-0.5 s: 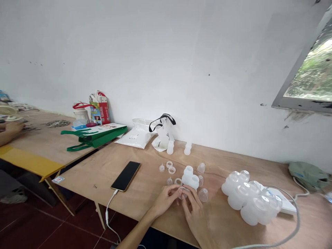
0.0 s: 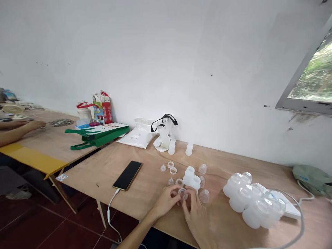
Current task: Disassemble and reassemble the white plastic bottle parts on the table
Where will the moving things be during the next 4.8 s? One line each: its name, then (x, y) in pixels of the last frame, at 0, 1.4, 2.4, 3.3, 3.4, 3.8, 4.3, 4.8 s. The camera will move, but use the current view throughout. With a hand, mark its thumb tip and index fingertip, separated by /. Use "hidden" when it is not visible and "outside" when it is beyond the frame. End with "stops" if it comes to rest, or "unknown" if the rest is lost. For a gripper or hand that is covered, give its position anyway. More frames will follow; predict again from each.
clear bottle nipple with collar ring: (183, 193) (184, 195) (186, 199) (184, 195) (184, 195) (184, 199) (184, 194) (182, 193)
left hand: (184, 196)/(185, 193) (183, 195)/(177, 201) (183, 203)/(179, 208) (182, 196)/(180, 201) (183, 196)/(180, 202) (183, 196)/(179, 204) (183, 196)/(180, 201) (183, 192)/(183, 193)
right hand: (184, 197)/(182, 193) (187, 196)/(183, 195) (188, 200)/(186, 200) (185, 196)/(182, 193) (186, 195)/(182, 193) (186, 195)/(183, 198) (185, 196)/(183, 196) (189, 196)/(187, 186)

